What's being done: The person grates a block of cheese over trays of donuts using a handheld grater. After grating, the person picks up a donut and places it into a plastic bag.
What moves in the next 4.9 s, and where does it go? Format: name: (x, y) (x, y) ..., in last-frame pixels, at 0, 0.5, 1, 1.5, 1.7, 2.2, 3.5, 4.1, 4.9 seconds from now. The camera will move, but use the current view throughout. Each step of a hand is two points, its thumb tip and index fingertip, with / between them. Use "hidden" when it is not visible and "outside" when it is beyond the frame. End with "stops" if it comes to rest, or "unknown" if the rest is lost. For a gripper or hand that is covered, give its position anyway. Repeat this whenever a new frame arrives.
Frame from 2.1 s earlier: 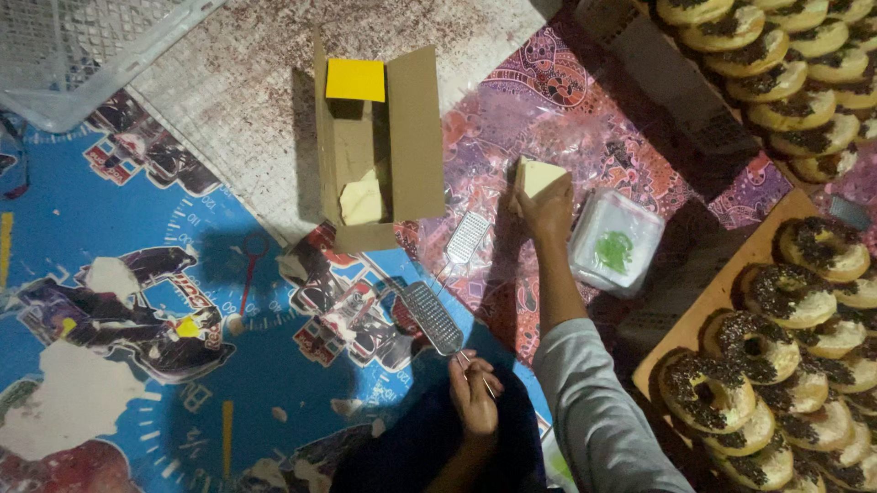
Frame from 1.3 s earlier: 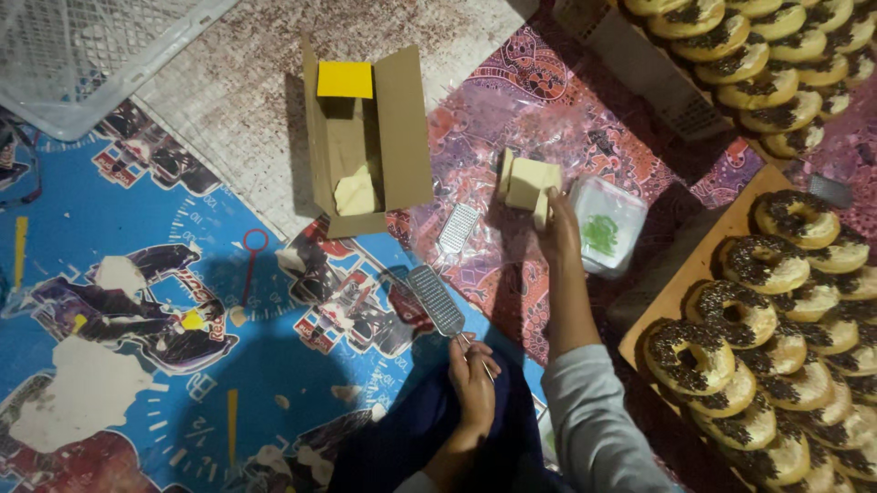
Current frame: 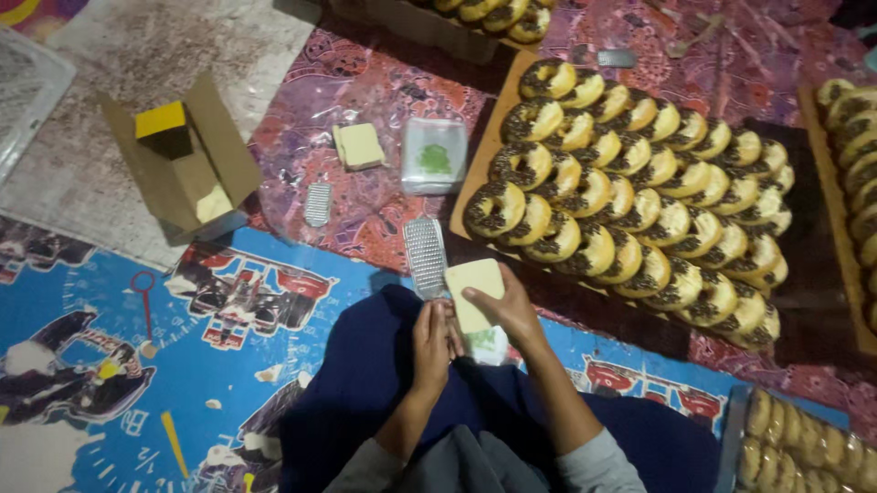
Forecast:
metal handheld grater: (426, 259) (428, 201) (441, 192) (494, 239) (505, 237) (500, 228) (508, 282) (529, 238) (529, 287)
pale yellow cheese block: (476, 293) (540, 248) (501, 258) (565, 235) (550, 227) (530, 223) (554, 208) (555, 233) (570, 224)
left hand: (438, 307)/(454, 310) (453, 233)/(462, 234) (457, 229)/(464, 230) (495, 288)/(504, 286) (506, 284)/(516, 286) (511, 273)/(517, 277) (502, 329)/(510, 338) (533, 279)/(541, 281) (523, 333)/(530, 339)
right hand: (466, 290)/(476, 267) (530, 247)/(548, 226) (493, 261)/(518, 218) (555, 230)/(578, 212) (539, 221)/(567, 185) (522, 218)/(539, 174) (547, 206)/(571, 168) (550, 226)/(572, 194) (568, 223)/(589, 186)

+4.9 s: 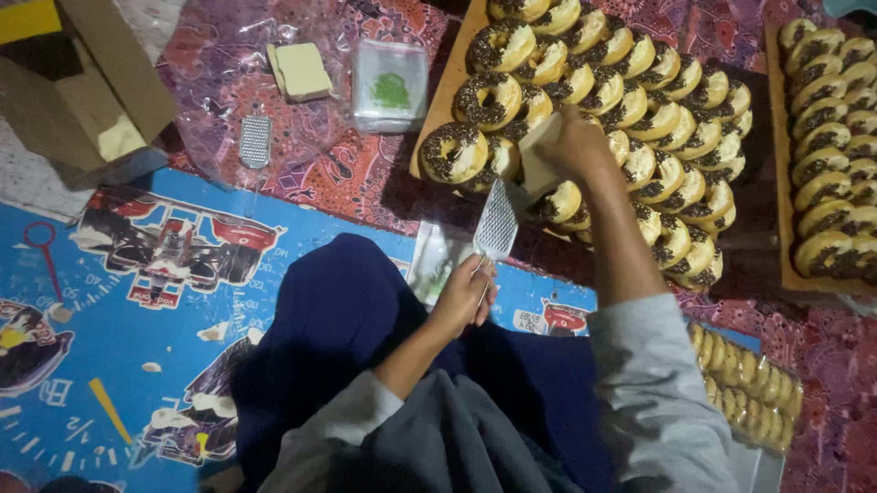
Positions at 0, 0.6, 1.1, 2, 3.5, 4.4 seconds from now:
metal handheld grater: (496, 222) (524, 193) (510, 245) (520, 198) (545, 220) (561, 240)
pale yellow cheese block: (541, 155) (550, 186) (553, 190) (543, 189) (565, 210) (633, 191)
left hand: (488, 269)/(495, 276) (524, 235)/(527, 245) (500, 285)/(505, 295) (522, 240)/(526, 246) (549, 257)/(547, 261) (549, 287)/(552, 291)
right hand: (539, 153)/(563, 112) (549, 181)/(575, 156) (551, 185)/(574, 156) (542, 180)/(568, 154) (575, 194)/(594, 174) (629, 181)/(654, 156)

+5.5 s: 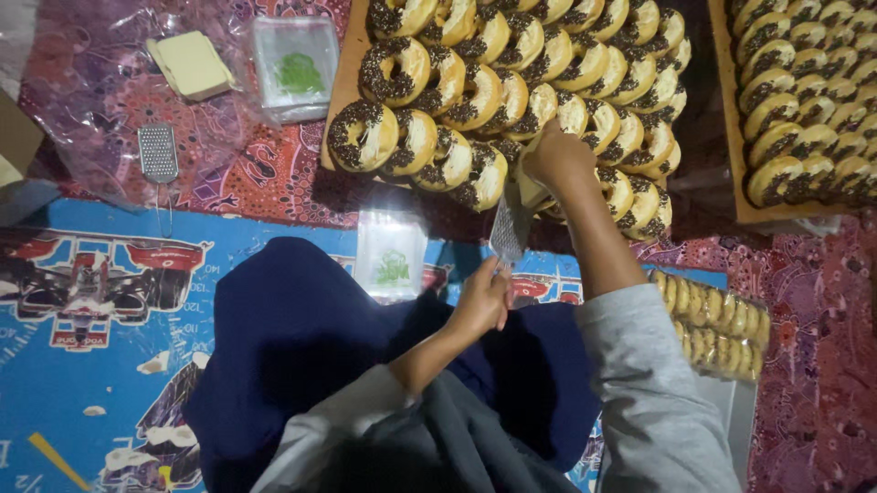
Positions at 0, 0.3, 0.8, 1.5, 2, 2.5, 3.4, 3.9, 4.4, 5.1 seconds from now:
metal handheld grater: (508, 229) (522, 227) (544, 193) (541, 249) (568, 204) (556, 215) (604, 219) (588, 206) (590, 243) (614, 207)
pale yellow cheese block: (533, 170) (569, 168) (570, 185) (566, 173) (607, 187) (579, 199) (662, 197) (613, 192) (611, 187) (644, 203)
left hand: (506, 271)/(509, 279) (512, 276)/(519, 277) (549, 236)/(551, 243) (530, 292)/(536, 302) (566, 248)/(570, 254) (559, 256)/(563, 259) (593, 261)/(596, 268) (589, 249)/(593, 254) (576, 289)/(581, 291) (614, 248)/(613, 255)
right hand: (536, 157)/(556, 132) (563, 155)/(589, 122) (570, 170)/(592, 148) (565, 165)/(588, 137) (601, 181)/(628, 154) (579, 178)/(597, 162) (659, 191)/(685, 155) (618, 181)/(626, 153) (617, 176)/(623, 150) (646, 194)/(659, 164)

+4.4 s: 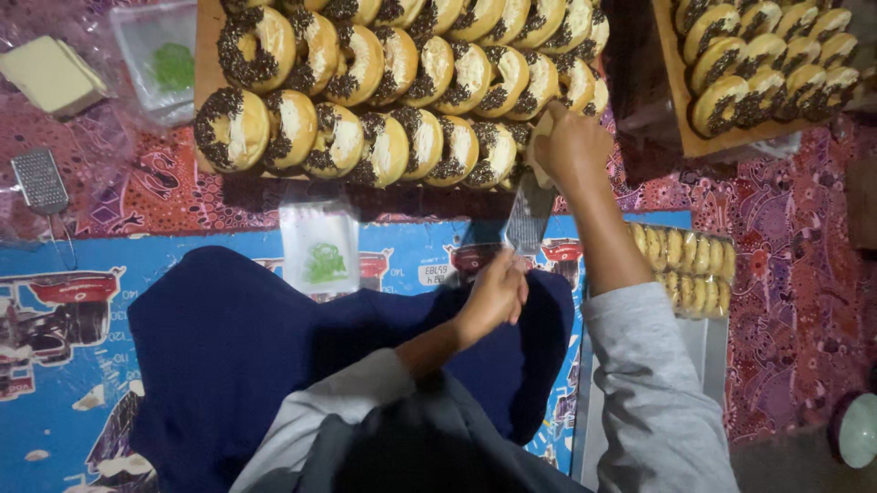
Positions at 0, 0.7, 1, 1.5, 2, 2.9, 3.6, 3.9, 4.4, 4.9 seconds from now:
metal handheld grater: (528, 215) (552, 171) (548, 176) (549, 218) (566, 161) (580, 169) (573, 187) (546, 231) outside (200, 100)
pale yellow cheese block: (544, 149) (579, 163) (570, 156) (598, 148) (649, 161) (610, 160) (593, 145) (603, 125) outside (207, 31)
left hand: (519, 266)/(525, 268) (556, 215)/(558, 222) (553, 223)/(554, 227) (532, 273)/(538, 272) (539, 200)/(544, 190) (578, 211)/(583, 218) (571, 228)/(573, 235) (533, 283)/(535, 287) (73, 99)/(106, 108) (206, 168)/(223, 181)
right hand: (548, 137)/(551, 106) (579, 152)/(590, 116) (577, 139)/(584, 126) (592, 138)/(615, 104) (649, 146)/(668, 119) (608, 150)/(624, 120) (595, 132)/(608, 105) (601, 115)/(619, 85) outside (183, 22)/outside

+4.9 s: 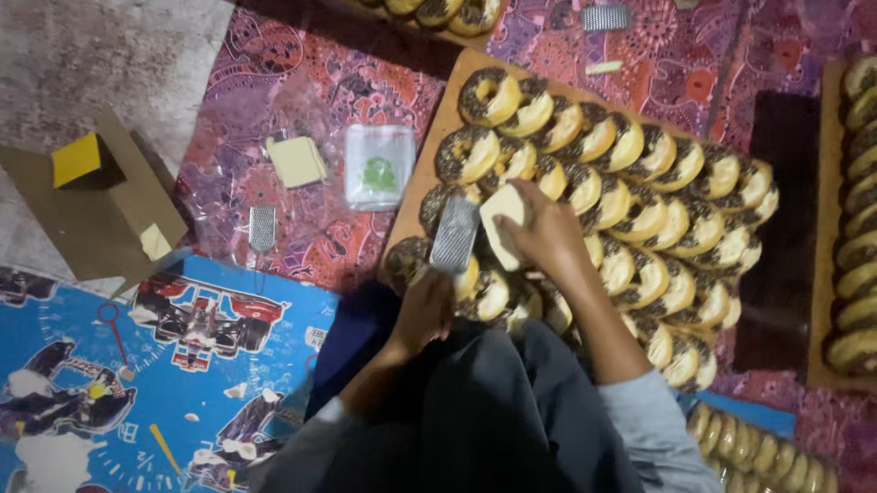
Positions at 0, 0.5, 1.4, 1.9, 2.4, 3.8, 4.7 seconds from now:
metal handheld grater: (455, 234) (469, 211) (466, 257) (501, 226) (496, 266) (530, 290) (556, 251)
pale yellow cheese block: (506, 225) (485, 208) (518, 199) (522, 221) (526, 211) (583, 227) (579, 230)
left hand: (444, 287)/(450, 297) (473, 254)/(479, 260) (462, 301)/(467, 308) (505, 266)/(508, 273) (495, 306)/(501, 313) (512, 336)/(517, 344) (555, 290)/(560, 297)
right hand: (495, 219)/(514, 177) (477, 202)/(494, 167) (508, 193)/(532, 160) (519, 212)/(532, 180) (520, 203)/(536, 171) (575, 218)/(600, 191) (576, 218)/(590, 206)

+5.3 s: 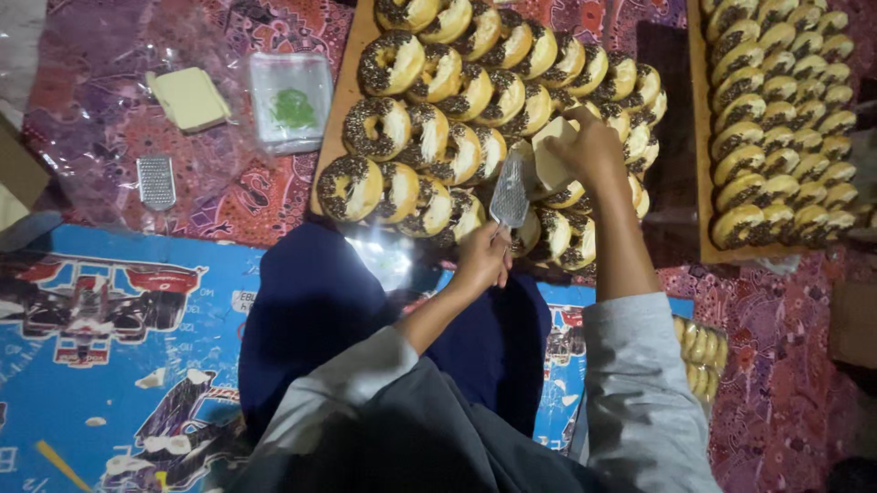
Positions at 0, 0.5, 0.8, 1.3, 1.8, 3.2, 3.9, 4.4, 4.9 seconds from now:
metal handheld grater: (513, 189) (514, 177) (512, 204) (543, 191) (534, 193) (563, 190) (591, 188) (585, 194) (591, 236)
pale yellow cheese block: (555, 153) (535, 165) (533, 161) (581, 172) (548, 173) (577, 176) (617, 191) (597, 188) (650, 183)
left hand: (503, 235)/(507, 243) (514, 221)/(520, 223) (509, 245)/(516, 246) (535, 234)/(540, 239) (534, 232)/(538, 237) (557, 232)/(562, 236) (585, 232)/(591, 237) (582, 234)/(585, 241) (571, 280)/(575, 286)
right hand: (548, 144)/(569, 114) (534, 153)/(546, 131) (532, 147)/(547, 127) (572, 158)/(599, 133) (553, 158)/(566, 142) (580, 159)/(595, 148) (613, 180)/(634, 159) (606, 167)/(616, 156) (651, 167)/(667, 164)

